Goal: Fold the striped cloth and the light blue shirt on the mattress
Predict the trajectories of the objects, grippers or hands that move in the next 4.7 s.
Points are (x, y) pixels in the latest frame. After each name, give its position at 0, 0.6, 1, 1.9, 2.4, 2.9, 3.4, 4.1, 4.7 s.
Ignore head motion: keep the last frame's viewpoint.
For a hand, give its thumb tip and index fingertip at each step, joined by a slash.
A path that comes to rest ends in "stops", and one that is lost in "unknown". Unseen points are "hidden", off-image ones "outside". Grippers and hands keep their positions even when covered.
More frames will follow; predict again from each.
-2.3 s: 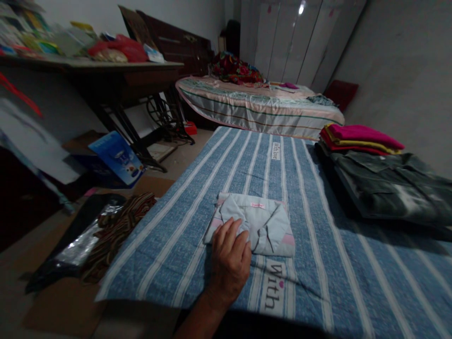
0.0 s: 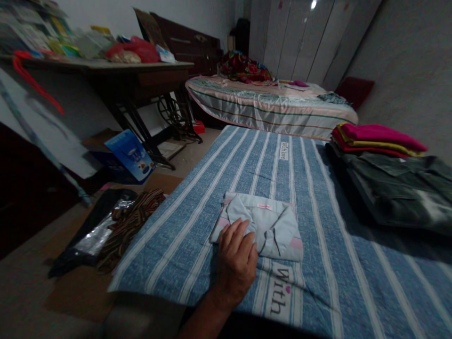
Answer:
left hand: (251, 244)/(256, 237) (251, 245)/(256, 237) (253, 244)/(257, 237) (263, 242)/(261, 234) (263, 242)/(265, 233) stops

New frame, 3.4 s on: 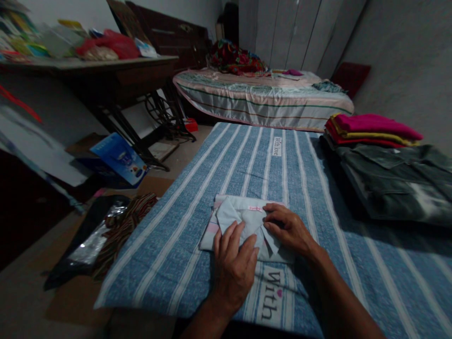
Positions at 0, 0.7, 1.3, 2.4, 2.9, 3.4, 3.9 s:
left hand: (253, 249)/(256, 239) (253, 248)/(256, 240) (253, 249)/(256, 239) (253, 249)/(256, 239) (253, 249)/(255, 239) (251, 250)/(253, 241) (210, 229)/(208, 220)
right hand: (267, 225)/(264, 226) (273, 221)/(271, 219) (273, 221)/(271, 220) (273, 223)/(272, 220) (271, 224)/(271, 221) (274, 222)/(274, 218) (285, 211)/(288, 202)

